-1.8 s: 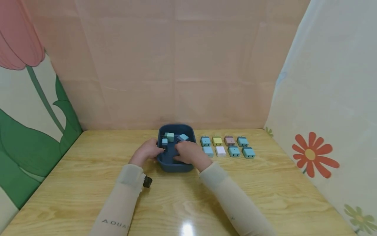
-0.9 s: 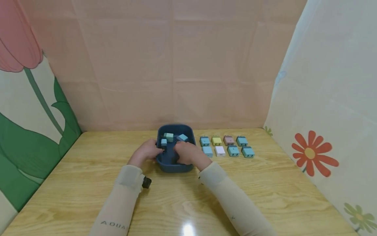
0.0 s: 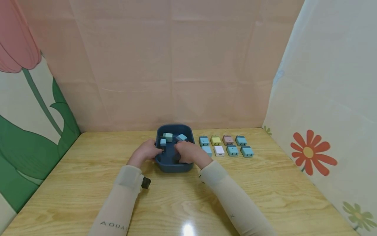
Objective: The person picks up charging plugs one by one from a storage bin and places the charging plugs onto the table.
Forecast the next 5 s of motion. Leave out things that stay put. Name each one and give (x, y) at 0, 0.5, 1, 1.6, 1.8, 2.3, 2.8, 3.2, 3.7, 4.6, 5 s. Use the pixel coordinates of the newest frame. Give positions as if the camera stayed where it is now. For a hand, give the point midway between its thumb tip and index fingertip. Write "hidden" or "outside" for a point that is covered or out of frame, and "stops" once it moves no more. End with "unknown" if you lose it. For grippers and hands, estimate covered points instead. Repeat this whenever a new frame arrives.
dark purple charging plug: (177, 158) (178, 156) (179, 152) (183, 148) (186, 146) (192, 144) (208, 151) (214, 155) (216, 156) (212, 160) (210, 163)
right hand: (187, 158) (188, 156) (188, 154) (192, 149) (194, 148) (202, 145) (219, 152) (224, 155) (227, 157) (223, 161) (221, 162)

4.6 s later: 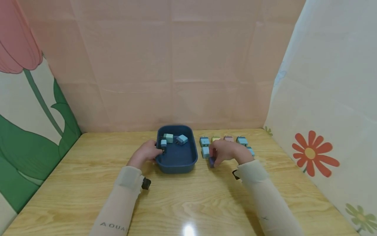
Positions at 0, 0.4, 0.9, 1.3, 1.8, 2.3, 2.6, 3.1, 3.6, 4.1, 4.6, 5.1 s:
right hand: (223, 162) (221, 163) (220, 164) (219, 164) (219, 163) (219, 163) (219, 163) (219, 163) (219, 164) (219, 163) (219, 160) (217, 154)

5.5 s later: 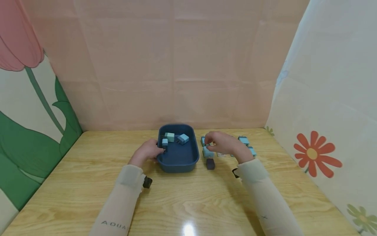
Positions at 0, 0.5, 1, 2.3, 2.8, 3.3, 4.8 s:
light blue charging plug: (183, 138) (183, 138) (183, 138) hidden hidden (182, 153) (180, 155)
right hand: (215, 147) (208, 146) (199, 146) (192, 139) (192, 145) (190, 150) (188, 155)

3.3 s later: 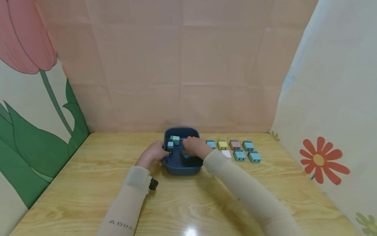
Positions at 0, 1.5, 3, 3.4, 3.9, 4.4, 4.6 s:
light blue charging plug: (187, 155) (184, 158) (194, 150) (204, 147) (220, 153) (227, 154) (229, 154)
right hand: (195, 153) (192, 158) (201, 151) (209, 147) (226, 153) (233, 154) (236, 155)

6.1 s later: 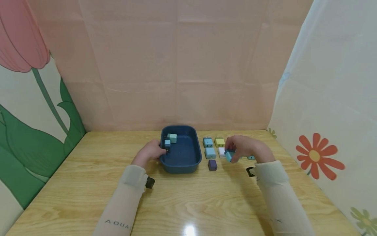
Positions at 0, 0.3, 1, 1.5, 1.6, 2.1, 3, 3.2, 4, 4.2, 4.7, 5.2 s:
light blue charging plug: (230, 156) (228, 160) (228, 164) stops
right hand: (237, 156) (237, 160) (235, 163) (234, 165) (234, 165) (234, 165) (235, 164) (235, 164) (235, 164) (235, 164) (235, 163) (233, 160)

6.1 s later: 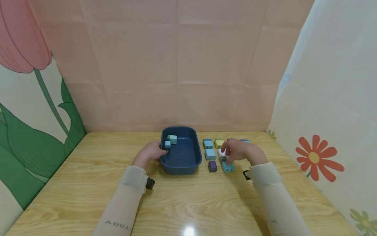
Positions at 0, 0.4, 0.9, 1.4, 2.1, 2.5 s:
right hand: (233, 158) (229, 153) (217, 147) (201, 148) (186, 145) unknown

